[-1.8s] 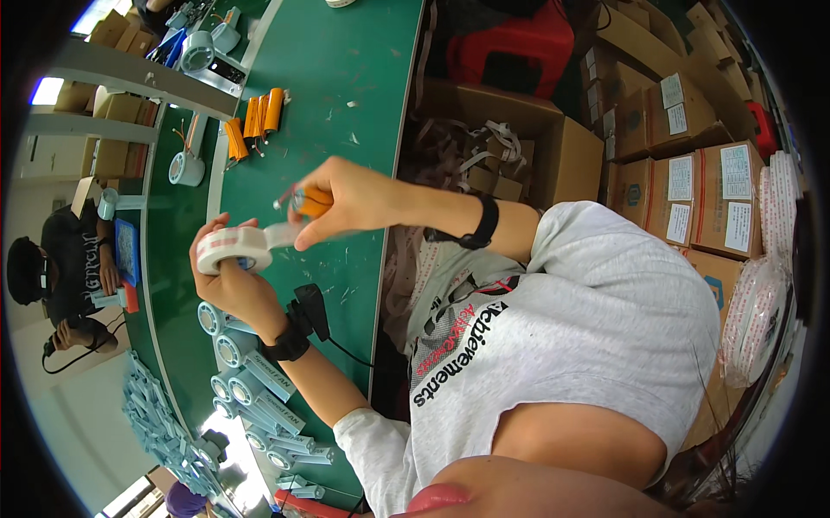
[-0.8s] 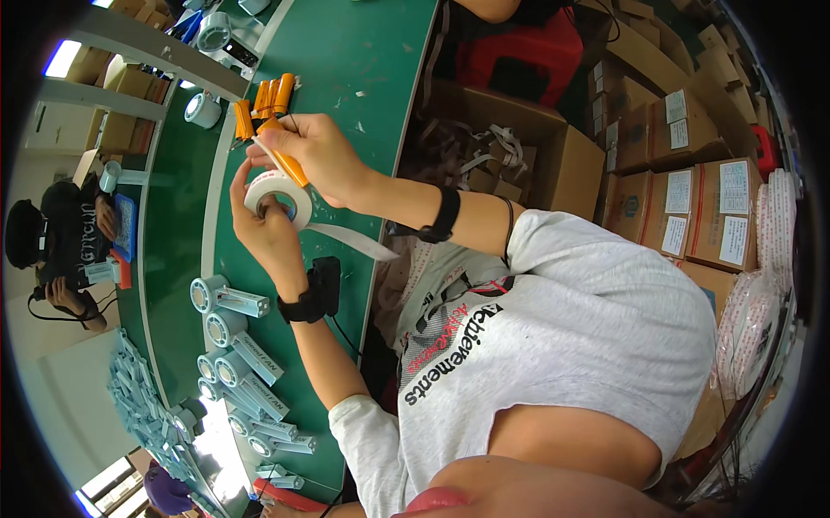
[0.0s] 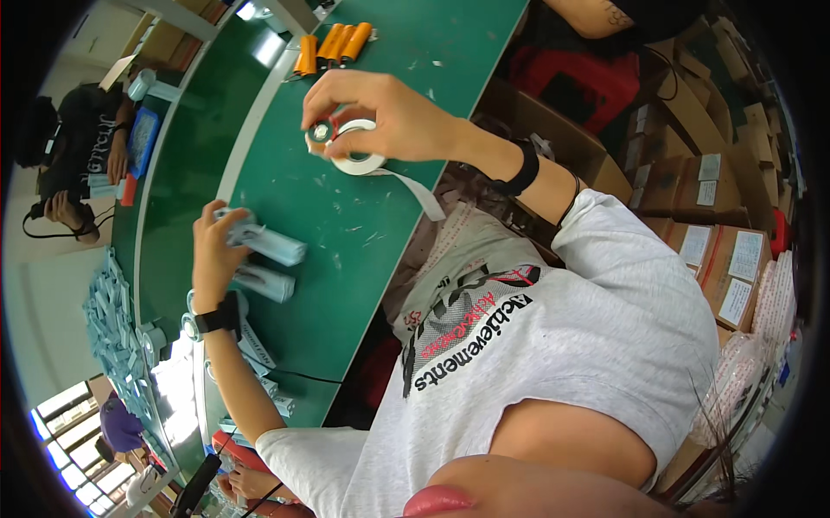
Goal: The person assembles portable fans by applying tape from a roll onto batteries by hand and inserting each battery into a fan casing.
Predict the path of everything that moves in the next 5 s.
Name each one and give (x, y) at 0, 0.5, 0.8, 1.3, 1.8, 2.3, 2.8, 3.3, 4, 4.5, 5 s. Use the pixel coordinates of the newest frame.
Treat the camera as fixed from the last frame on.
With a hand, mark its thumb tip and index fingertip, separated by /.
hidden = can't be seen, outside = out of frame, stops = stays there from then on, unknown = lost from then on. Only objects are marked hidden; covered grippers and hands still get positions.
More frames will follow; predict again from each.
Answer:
orange battery: (322, 133) hidden hidden hidden (295, 239) (289, 243) (275, 251) (289, 245) (288, 239) (287, 233) (218, 70)
light blue fan casing: (259, 238) (257, 235) (265, 232) (269, 245) (263, 264) (259, 258) (260, 257) (259, 252) (253, 252) (263, 234) (213, 86)
left hand: (247, 252)/(243, 207) (280, 231)/(278, 215) (279, 226)/(273, 215) (259, 213)/(254, 206) (265, 211)/(259, 203) (265, 211)/(259, 203) (264, 214)/(258, 200) (263, 214)/(259, 202) (264, 214)/(260, 204) (263, 234)/(253, 205) (217, 106)/(197, 106)
right hand: (333, 148)/(316, 127) (292, 216)/(279, 214) (307, 214)/(296, 216) (295, 215)/(283, 213) (311, 203)/(299, 189) (311, 226)/(285, 212) (303, 232)/(283, 231) (316, 239)/(283, 226) (319, 253)/(285, 221) (326, 244)/(286, 199) (420, 84)/(414, 72)

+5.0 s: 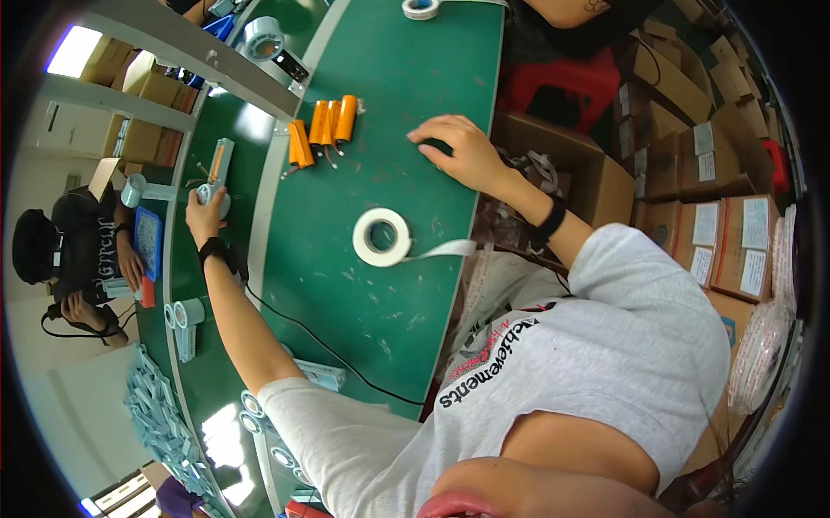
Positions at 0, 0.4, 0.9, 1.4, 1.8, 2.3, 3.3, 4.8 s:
orange battery: (217, 162) (225, 138) hidden hidden hidden hidden hidden hidden
orange battery: (346, 118) (346, 118) (346, 118) (346, 118) (361, 114) (394, 128) (456, 212) (445, 166)
light blue fan casing: (217, 181) (252, 108) (252, 108) (252, 108) (252, 108) (252, 108) hidden hidden
light blue fan casing: hidden hidden hidden hidden hidden (207, 331) (286, 299) (319, 300)
light blue fan casing: hidden hidden hidden hidden hidden (190, 325) (257, 309) (267, 322)
pair of light blue fan casings: (185, 324) (189, 300) (214, 470) (263, 453) hidden hidden hidden hidden
left hand: (222, 191)/(201, 192) (204, 329)/(177, 305) (240, 464)/(216, 475) (275, 453)/(259, 448) (300, 381)/(260, 353) (351, 253)/(318, 224) (300, 317)/(247, 312) (389, 232)/(375, 208)
right hand: (429, 145)/(421, 134) (449, 146)/(435, 134) (441, 136)/(430, 126) (439, 151)/(427, 137) (358, 101)/(347, 99) (405, 130)/(390, 119) (429, 235)/(432, 207) (457, 109)/(423, 114)

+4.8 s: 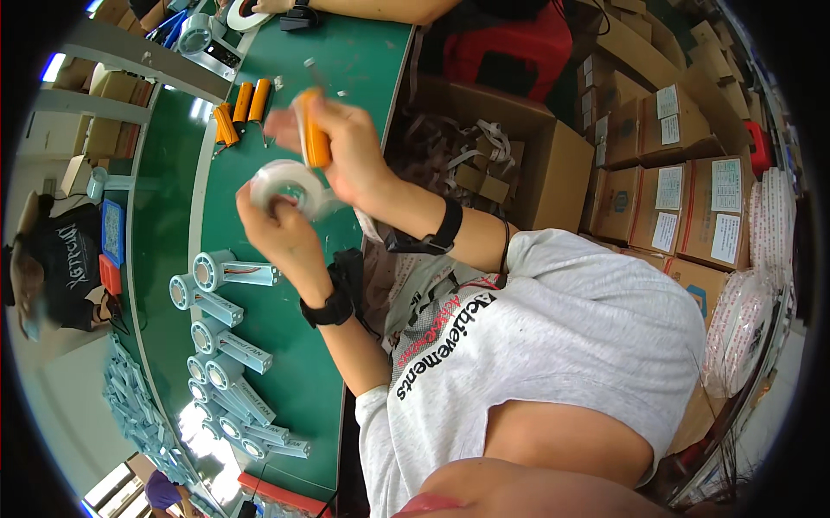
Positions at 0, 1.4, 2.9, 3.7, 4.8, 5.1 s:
white tape roll: (288, 193) (284, 188) (290, 177) (237, 220) (284, 217) (284, 217)
orange battery: (313, 128) hidden (156, 187) (156, 187) (156, 187) hidden
orange battery: (259, 100) (259, 100) (332, 154) (260, 177) (286, 225) (271, 242)
light blue fan casing: (231, 272) (262, 274) (163, 149) stops
light blue fan casing: (201, 299) (201, 299) (201, 299) (201, 299) (265, 264) (261, 274)
left hand: (291, 201)/(277, 180) (262, 262)/(254, 266) (281, 183)/(271, 169) (227, 209)/(221, 196) (246, 274)/(223, 257) (265, 283)/(224, 256)
right hand: (331, 73)/(303, 84) (314, 275)/(279, 269) (330, 169)/(333, 152) (234, 174)/(229, 171) (300, 226)/(268, 206) (283, 252)/(262, 242)

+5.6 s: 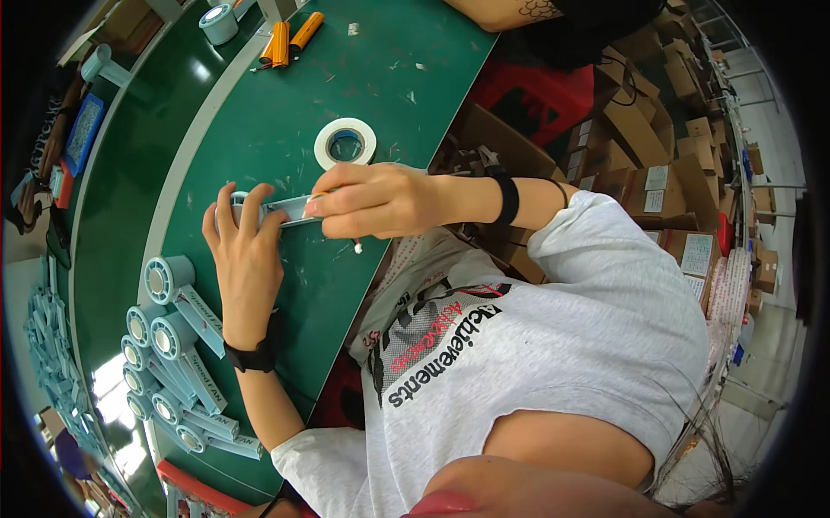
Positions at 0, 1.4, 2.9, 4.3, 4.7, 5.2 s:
white tape roll: (345, 145) (345, 145) (261, 150) (323, 147) stops
orange battery: (306, 31) (306, 31) (444, 131) (505, 99) (468, 180) hidden
light blue fan casing: (280, 211) (258, 228) (260, 21) stops
light blue fan casing: (182, 293) (182, 293) (182, 293) (195, 293) (255, 247) (282, 246)
left hand: (268, 230)/(277, 214) (237, 241)/(248, 201) (228, 149)/(228, 137) (184, 278)/(165, 246) (247, 253)/(222, 224) (262, 261)/(265, 238)
right hand: (337, 225)/(325, 226) (299, 261)/(262, 227) (378, 144)/(367, 151) (418, 94)/(420, 70) (366, 171)/(348, 126) (262, 266)/(225, 278)

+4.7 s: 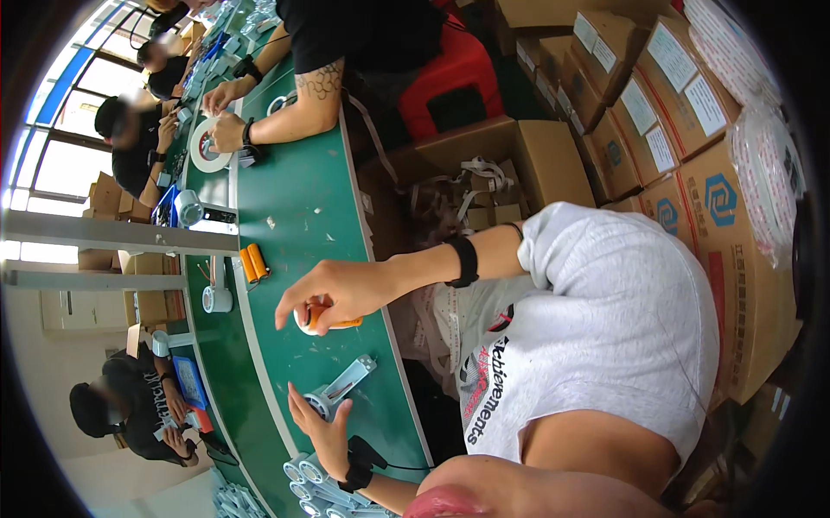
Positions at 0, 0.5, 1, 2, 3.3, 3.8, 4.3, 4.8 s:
white tape roll: (306, 321) (306, 321) (306, 321) (306, 321) (289, 331) (289, 353) (318, 320) (325, 309)
orange battery: (332, 319) hidden hidden (326, 394) (209, 341) stops
orange battery: (258, 260) (258, 260) (258, 260) (258, 260) (360, 329) (285, 323) (304, 225) (339, 182)
light blue fan casing: (335, 391) (348, 381) (339, 401) (313, 407) (212, 329) stops
left hand: (332, 397)/(305, 391) (345, 396)/(334, 384) (332, 399)/(317, 391) (331, 394)/(322, 387) (282, 329)/(274, 323) (284, 355)/(277, 342) (305, 319)/(292, 308) (329, 464)/(314, 460)
right hand: (321, 331)/(285, 326) (308, 413)/(288, 429) (351, 389)/(332, 405) (391, 381)/(350, 382) (362, 334)/(361, 317) (294, 336)/(299, 327) (302, 199)/(293, 208) (335, 195)/(324, 181)

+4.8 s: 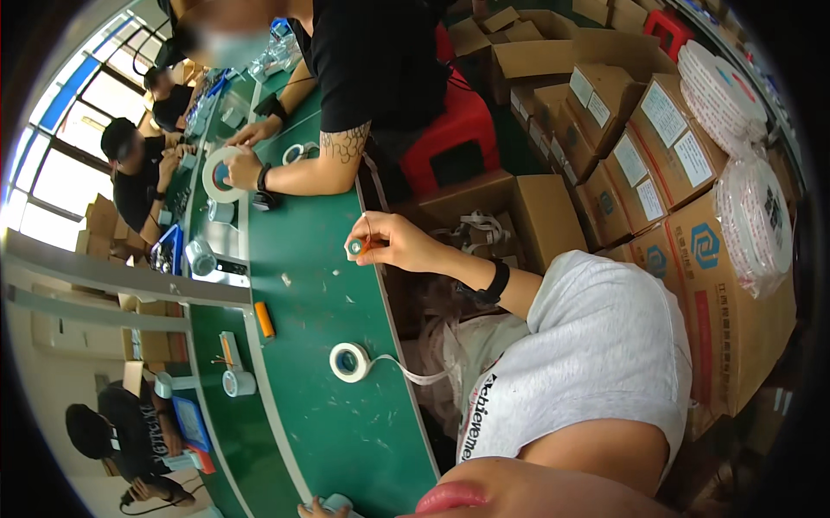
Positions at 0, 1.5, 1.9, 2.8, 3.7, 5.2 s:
white tape roll: (349, 361) (349, 361) (349, 361) (349, 361) (349, 361) (301, 423)
orange battery: (359, 246) (341, 419) (344, 424) (354, 422) (248, 432) (232, 377)
orange battery: (265, 320) (265, 320) (265, 320) (265, 320) (266, 340) (325, 393)
light blue fan casing: (336, 506) (326, 442) (332, 442) (335, 440) (257, 446) (237, 396)
left hand: (337, 505)/(321, 502) (324, 431)/(320, 428) (313, 433)/(312, 425) (318, 436)/(316, 427) (265, 458)/(246, 450) (283, 421)/(277, 413)
right hand: (355, 259)/(345, 244) (361, 413)/(337, 420) (364, 415)/(337, 427) (377, 423)/(333, 427) (268, 335)/(255, 345) (325, 424)/(332, 412)

